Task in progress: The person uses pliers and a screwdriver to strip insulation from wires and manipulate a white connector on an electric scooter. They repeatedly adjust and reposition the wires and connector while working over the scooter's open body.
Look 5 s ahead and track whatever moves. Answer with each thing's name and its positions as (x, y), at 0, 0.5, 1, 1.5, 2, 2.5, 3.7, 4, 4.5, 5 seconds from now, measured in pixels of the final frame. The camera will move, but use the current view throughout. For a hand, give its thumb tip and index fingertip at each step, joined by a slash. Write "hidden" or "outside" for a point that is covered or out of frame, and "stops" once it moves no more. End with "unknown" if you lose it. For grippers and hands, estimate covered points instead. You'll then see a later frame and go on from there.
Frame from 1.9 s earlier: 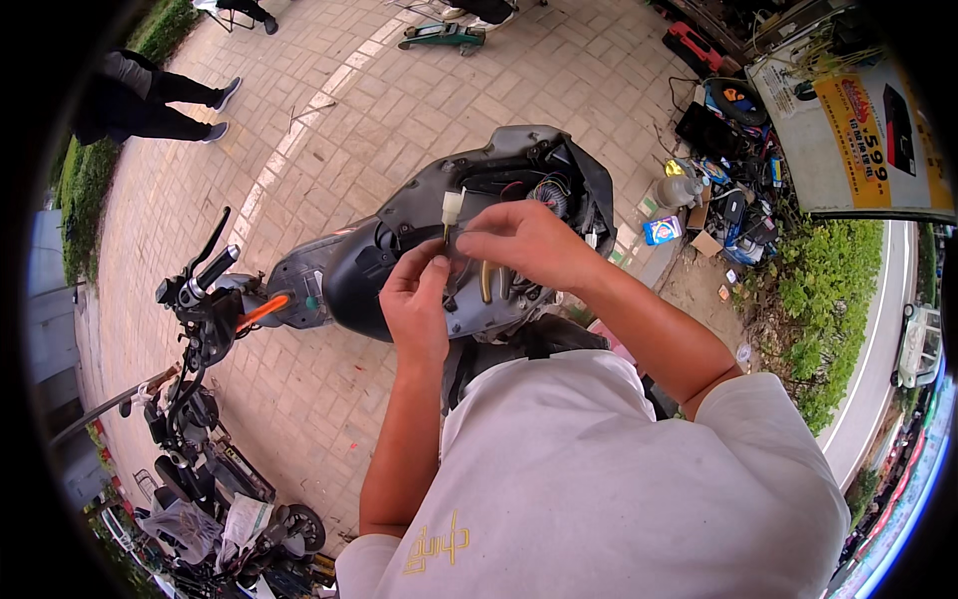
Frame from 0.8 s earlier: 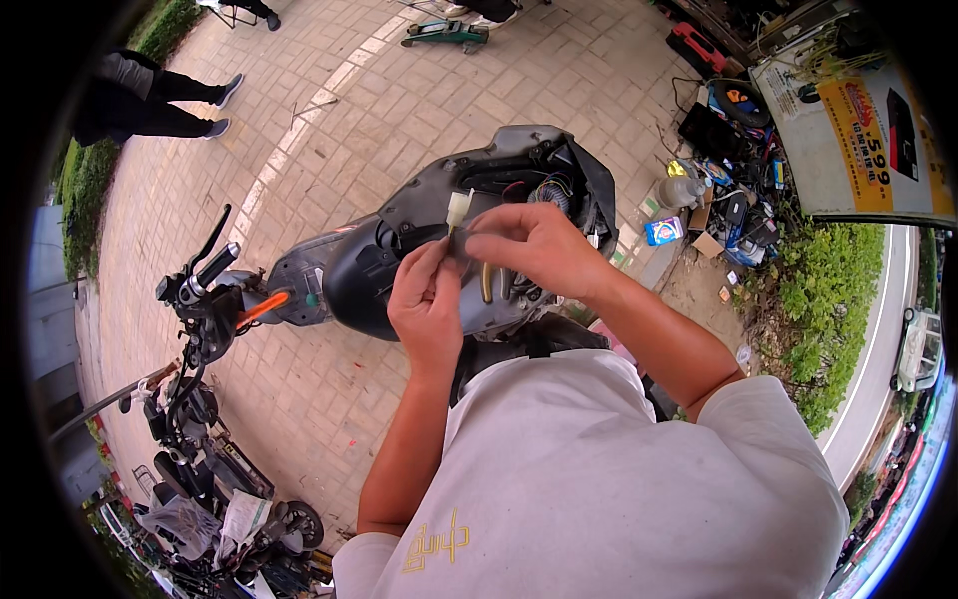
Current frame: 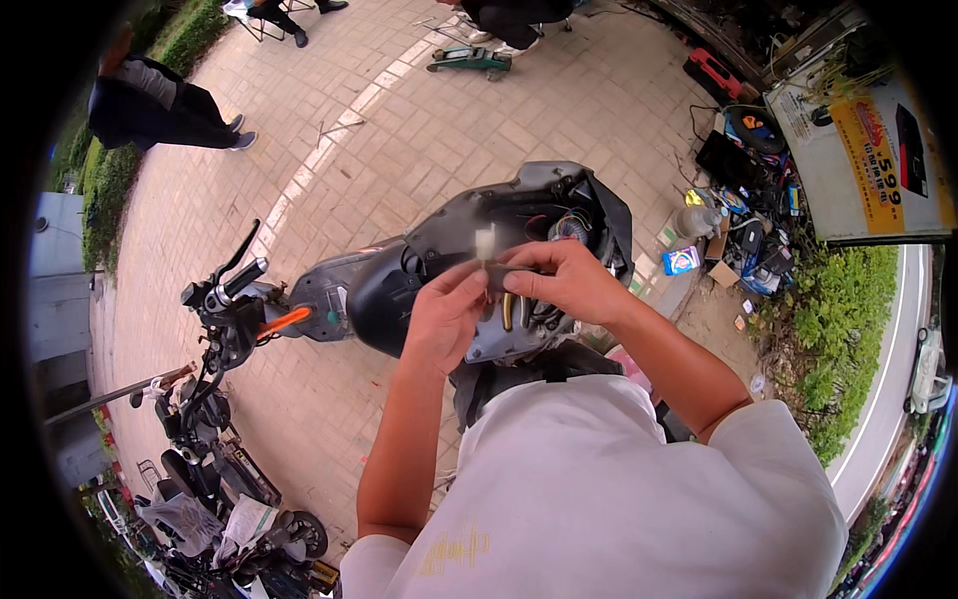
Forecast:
white connector with wires: (485, 243) (497, 255) (498, 240) (504, 236) (501, 239) (494, 234) (510, 235) (514, 242) (512, 239) (518, 247)
roll of black electrical tape: (500, 277) (524, 280) (531, 264) (534, 258) (530, 261) (540, 261) (556, 260) (557, 261) (556, 265) (560, 270)
left hand: (479, 275)/(489, 263) (506, 276)/(517, 273) (509, 267)/(514, 268) (510, 264)/(511, 275) (508, 262)/(512, 268) (501, 259)/(510, 266) (514, 267)/(521, 271) (520, 269)/(524, 265) (521, 263)/(532, 261) (523, 271)/(528, 266)
right hand: (511, 284)/(502, 278) (530, 296)/(524, 284) (529, 278)/(531, 271) (529, 272)/(531, 263) (530, 270)/(520, 257) (529, 287)/(540, 270) (552, 295)/(562, 280) (553, 293)/(563, 281) (554, 298)/(565, 286) (558, 301)/(569, 291)

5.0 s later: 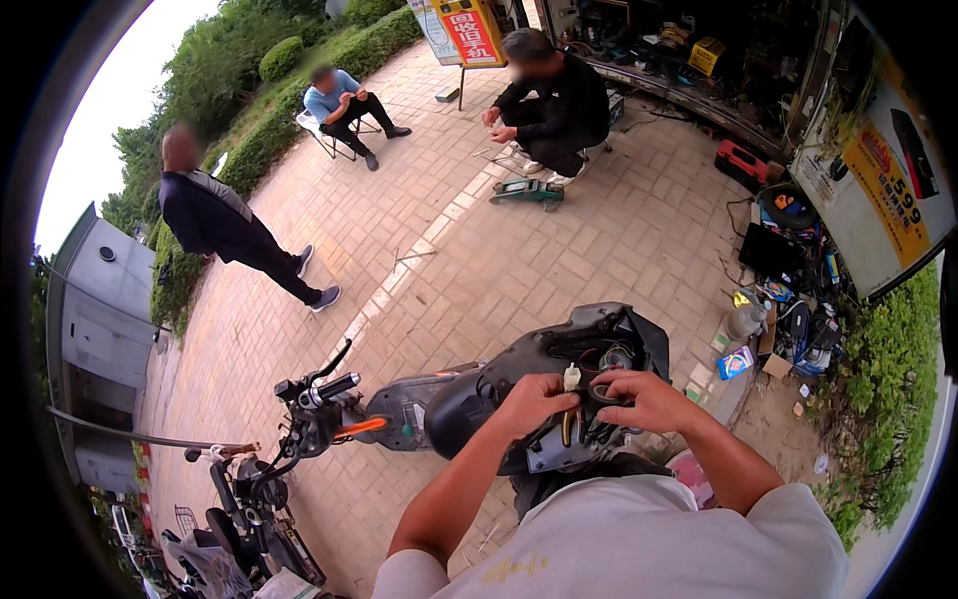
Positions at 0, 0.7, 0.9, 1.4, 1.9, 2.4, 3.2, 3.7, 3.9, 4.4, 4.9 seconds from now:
white connector with wires: (572, 377) (566, 382) (566, 381) (569, 378) (514, 380) (516, 371) (536, 360) (542, 357) (546, 357) (534, 361) (532, 367)
roll of black electrical tape: (605, 394) (602, 400) (602, 401) (598, 403) (573, 514) hidden hidden hidden hidden hidden hidden
left hand: (576, 397)/(581, 392) (568, 405)/(575, 397) (567, 403)/(575, 398) (571, 398)/(577, 393) (536, 390)/(541, 397) (526, 385)/(533, 380) (532, 375)/(545, 373) (538, 372)/(546, 366) (545, 372)/(551, 367) (534, 377)/(539, 372) (550, 387)/(547, 376)
right hand: (603, 419)/(614, 410) (601, 426)/(613, 417) (601, 428)/(613, 417) (587, 427)/(585, 391) (570, 492)/(579, 464) (565, 399)/(568, 390) (547, 384)/(545, 387) (559, 380)/(564, 374) (564, 375)/(573, 373) (556, 391)/(560, 388) (558, 397)/(562, 392)

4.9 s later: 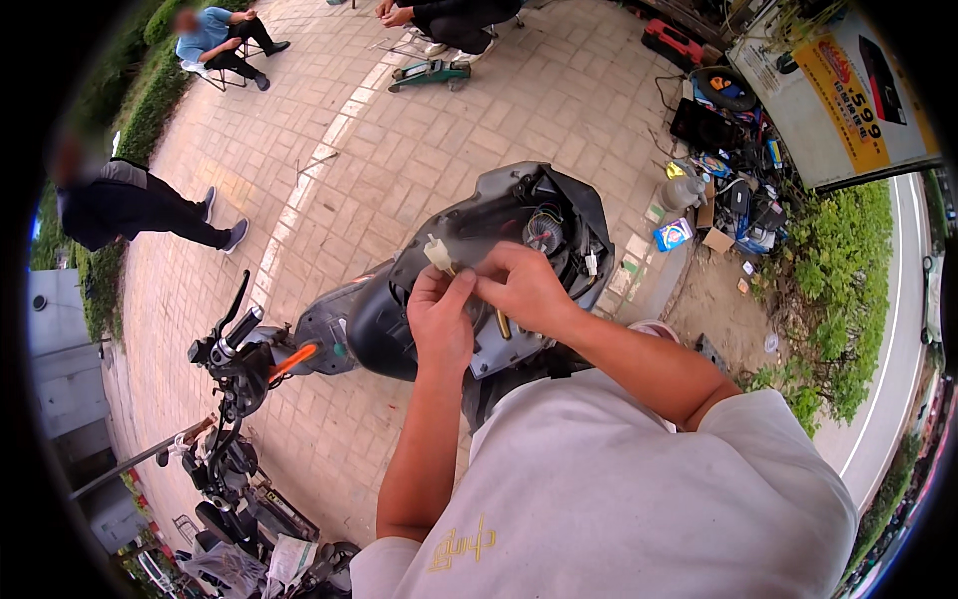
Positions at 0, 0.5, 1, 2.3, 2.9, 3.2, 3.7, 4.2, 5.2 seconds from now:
white connector with wires: (437, 253) (430, 243) (429, 244) (445, 246) (445, 234) (454, 241) (442, 225) (477, 223) (476, 224)
left hand: (463, 273)/(457, 261) (454, 267)/(453, 250) (451, 267)/(444, 242) (462, 262)/(457, 243) (454, 267)/(458, 254) (453, 276)/(450, 260) (456, 271)/(449, 246) (479, 265)/(475, 232) (480, 266)/(479, 259)
right hand: (475, 284)/(479, 277) (472, 283)/(475, 276) (468, 285)/(473, 280) (474, 270)/(468, 265) (475, 261)/(476, 267) (467, 266)/(467, 276) (463, 259)/(469, 253) (484, 253)/(488, 257) (491, 241)/(488, 249)

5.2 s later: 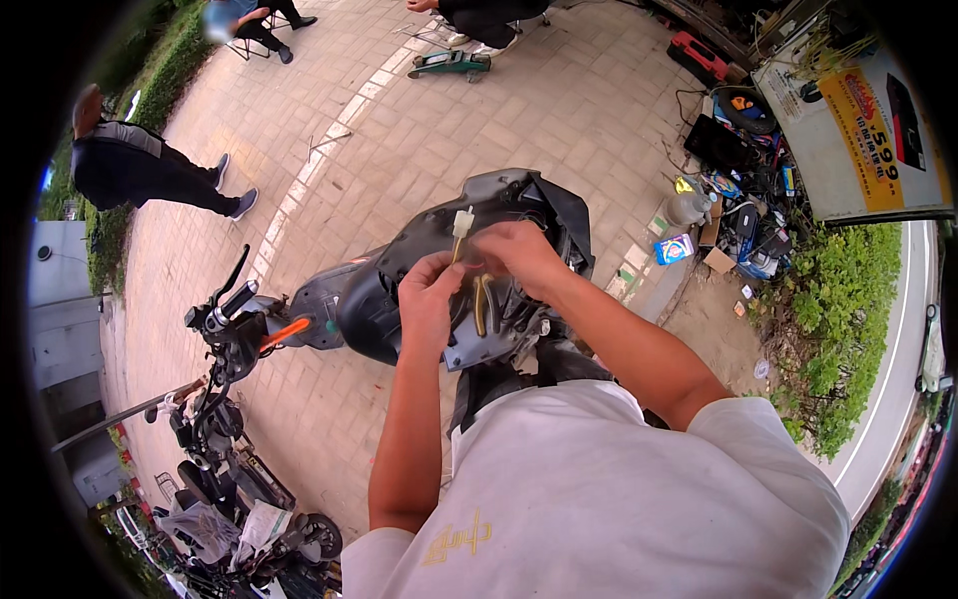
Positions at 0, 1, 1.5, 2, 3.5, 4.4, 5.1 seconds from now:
white connector with wires: (463, 225) (399, 208) (403, 202) (413, 215) (430, 224) (449, 230) (452, 234)
yellow and black handled cutting pliers: (484, 297) (484, 308) (488, 296) (451, 216) (472, 255) (478, 278) (480, 284)
left hand: (461, 265)/(462, 258) (407, 253)/(416, 244) (407, 245)/(412, 236) (417, 251)/(420, 246) (428, 265)/(435, 256) (436, 269)/(445, 264) (458, 278)/(456, 282)
right hand: (475, 242)/(471, 250) (497, 296)/(500, 279) (501, 308)/(499, 304) (442, 230)/(442, 232) (484, 282)/(479, 267) (508, 306)/(503, 278) (504, 308)/(499, 283)

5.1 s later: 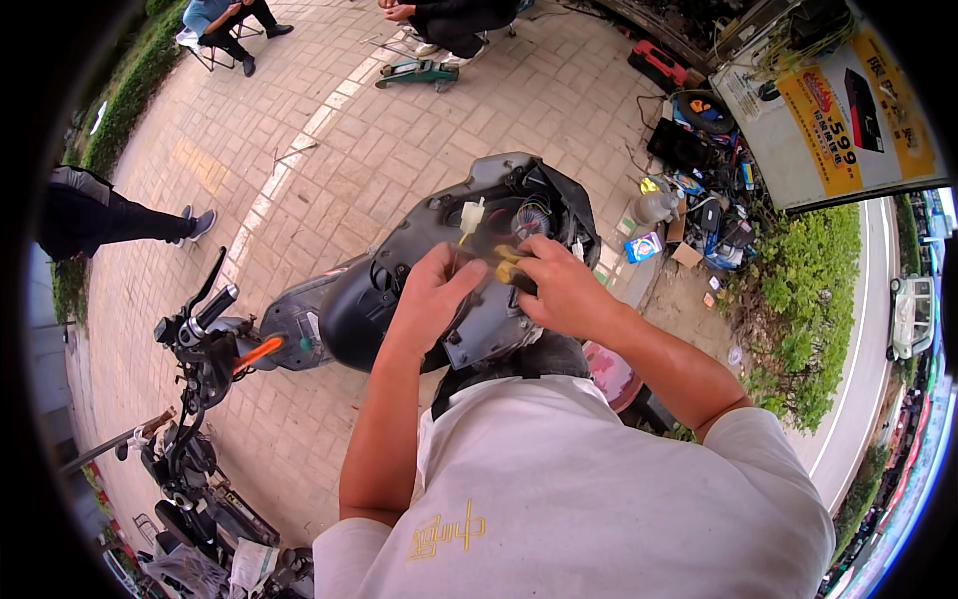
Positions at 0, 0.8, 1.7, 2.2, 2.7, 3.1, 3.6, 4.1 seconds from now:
white connector with wires: (472, 217) (476, 216) (482, 234) (481, 226) (477, 238) (481, 233) (439, 217) (449, 226)
yellow and black handled cutting pliers: (507, 265) (505, 270) (505, 279) (505, 279) (500, 282) (501, 283) (548, 275) (526, 305)
left hand: (480, 262)/(474, 269) (490, 262)/(475, 267) (490, 274)/(483, 265) (488, 268)/(477, 272) (484, 270)/(480, 266) (480, 268)/(477, 274) (456, 256)/(472, 250) (462, 262)/(479, 261)
right hand: (525, 293)/(518, 269) (520, 300)/(516, 279) (512, 306)/(513, 292) (515, 306)/(511, 287) (512, 309)/(507, 291) (512, 314)/(510, 297) (543, 313)/(541, 282) (551, 306)/(511, 305)

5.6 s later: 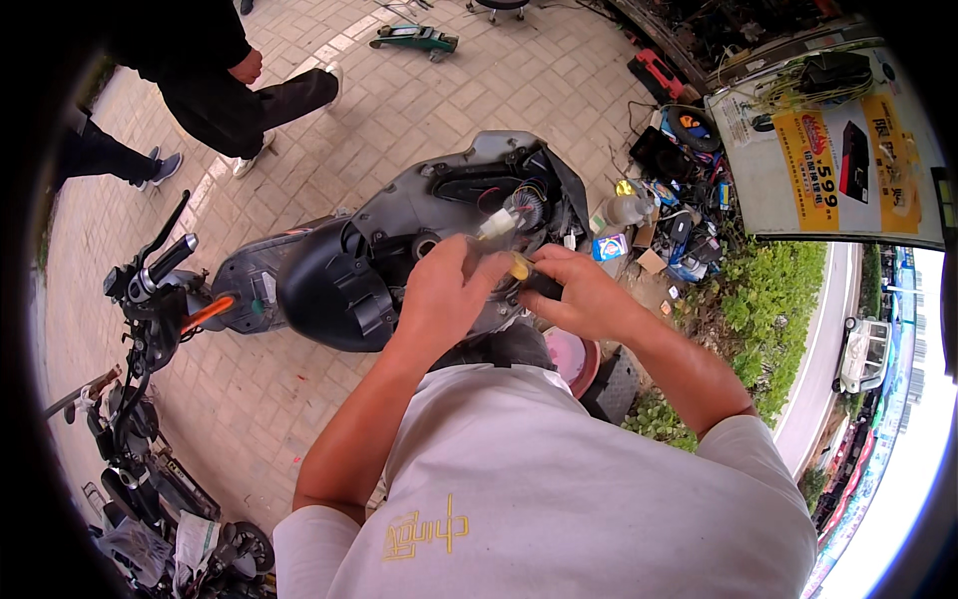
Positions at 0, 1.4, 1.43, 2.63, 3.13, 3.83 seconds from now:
white connector with wires: (497, 225) (488, 239) (488, 239) (430, 200) (420, 199) (433, 202)
yellow and black handled cutting pliers: (519, 271) (503, 284) (502, 284) (506, 263) (502, 260) (500, 278)
left hand: (505, 262)/(478, 271) (485, 261)/(465, 268) (485, 261)/(464, 269) (452, 249)/(462, 230) (449, 242)/(455, 222) (453, 247)/(459, 231)
right hand: (524, 303)/(526, 285) (504, 313)/(498, 320) (504, 312)/(497, 320) (522, 303)/(522, 275) (520, 300)/(520, 269) (504, 316)/(511, 299)

